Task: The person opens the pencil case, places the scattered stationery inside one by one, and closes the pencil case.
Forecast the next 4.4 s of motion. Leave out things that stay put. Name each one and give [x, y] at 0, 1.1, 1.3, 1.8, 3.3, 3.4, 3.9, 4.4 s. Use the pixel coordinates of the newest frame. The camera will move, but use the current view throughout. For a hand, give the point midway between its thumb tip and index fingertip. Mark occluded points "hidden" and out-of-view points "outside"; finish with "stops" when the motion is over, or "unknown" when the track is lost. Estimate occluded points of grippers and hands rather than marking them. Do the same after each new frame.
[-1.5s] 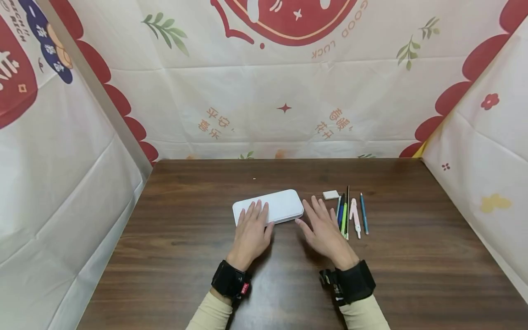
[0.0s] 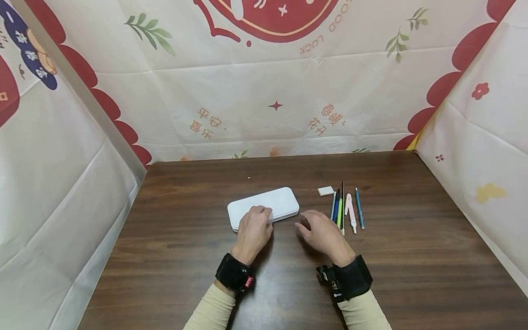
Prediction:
left hand: [278, 219] [280, 216] [280, 216] [283, 211] [288, 208] stops
right hand: [307, 220] [301, 225] [300, 225] [299, 227] [297, 223] [297, 223] stops

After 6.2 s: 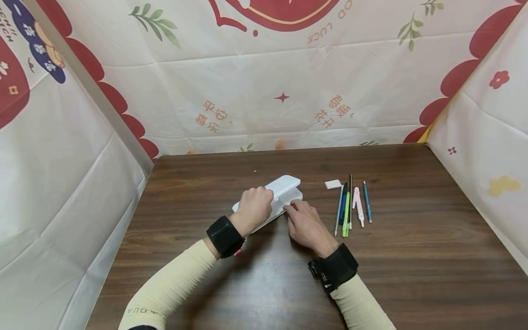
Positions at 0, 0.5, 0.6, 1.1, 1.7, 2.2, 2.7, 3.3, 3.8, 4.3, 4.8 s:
left hand: [276, 202] [271, 195] [270, 194] [268, 187] [263, 180] [256, 174] [249, 166] [246, 171] [249, 177] stops

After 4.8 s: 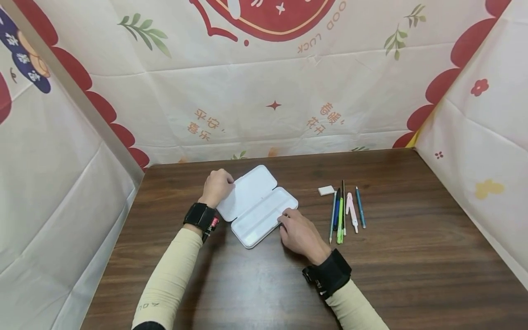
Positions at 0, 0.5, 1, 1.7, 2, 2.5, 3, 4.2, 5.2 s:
left hand: [242, 183] [243, 182] [243, 183] [254, 196] [256, 200] [258, 204] stops
right hand: [288, 223] [288, 223] [288, 223] [288, 222] [288, 223] [286, 223] [306, 211] [351, 203] [371, 206]

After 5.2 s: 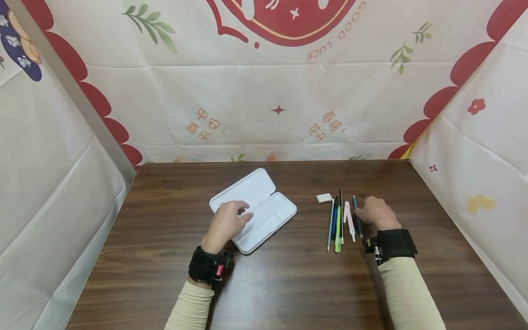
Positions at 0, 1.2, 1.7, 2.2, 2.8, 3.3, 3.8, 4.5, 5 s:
teal blue pencil: [357, 216] [359, 216] [360, 214] [359, 208] [347, 204] [330, 203] [314, 208] [301, 210] [292, 213]
left hand: [259, 211] [261, 212] [262, 213] [263, 213] [263, 212] [264, 212] [265, 212] [272, 213] [278, 214]
right hand: [369, 216] [366, 213] [366, 213] [364, 208] [353, 204] [336, 201] [322, 206] [309, 208] [300, 210]

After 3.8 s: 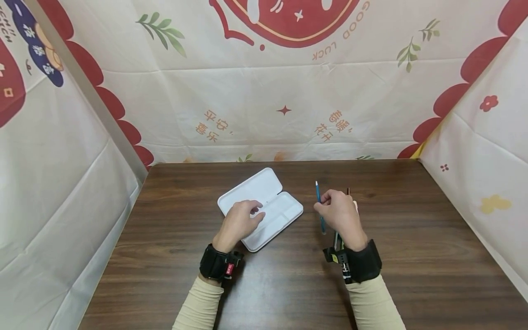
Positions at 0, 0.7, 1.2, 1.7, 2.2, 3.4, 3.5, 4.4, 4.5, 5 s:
teal blue pencil: [320, 207] [307, 209] [298, 211] [291, 212] [283, 217] [275, 215] [273, 214] [258, 206] stops
left hand: [272, 211] [278, 212] [284, 213] [285, 213] [285, 214] [284, 215] [283, 213] [268, 206] stops
right hand: [328, 205] [315, 207] [306, 209] [300, 211] [292, 214] [286, 213] [287, 212] [305, 204] [308, 202] [312, 201]

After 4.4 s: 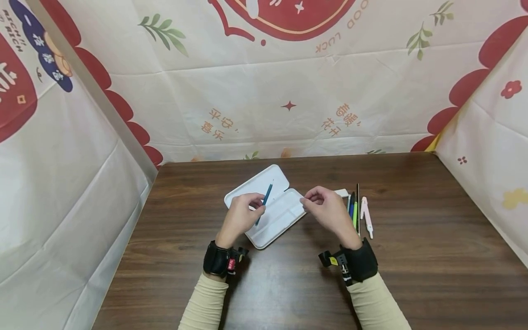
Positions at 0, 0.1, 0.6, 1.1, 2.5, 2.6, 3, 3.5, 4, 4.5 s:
right hand: [312, 201] [314, 199] [319, 198] [321, 198] [322, 198] [322, 198] [322, 198] [321, 198] [322, 198] [330, 200]

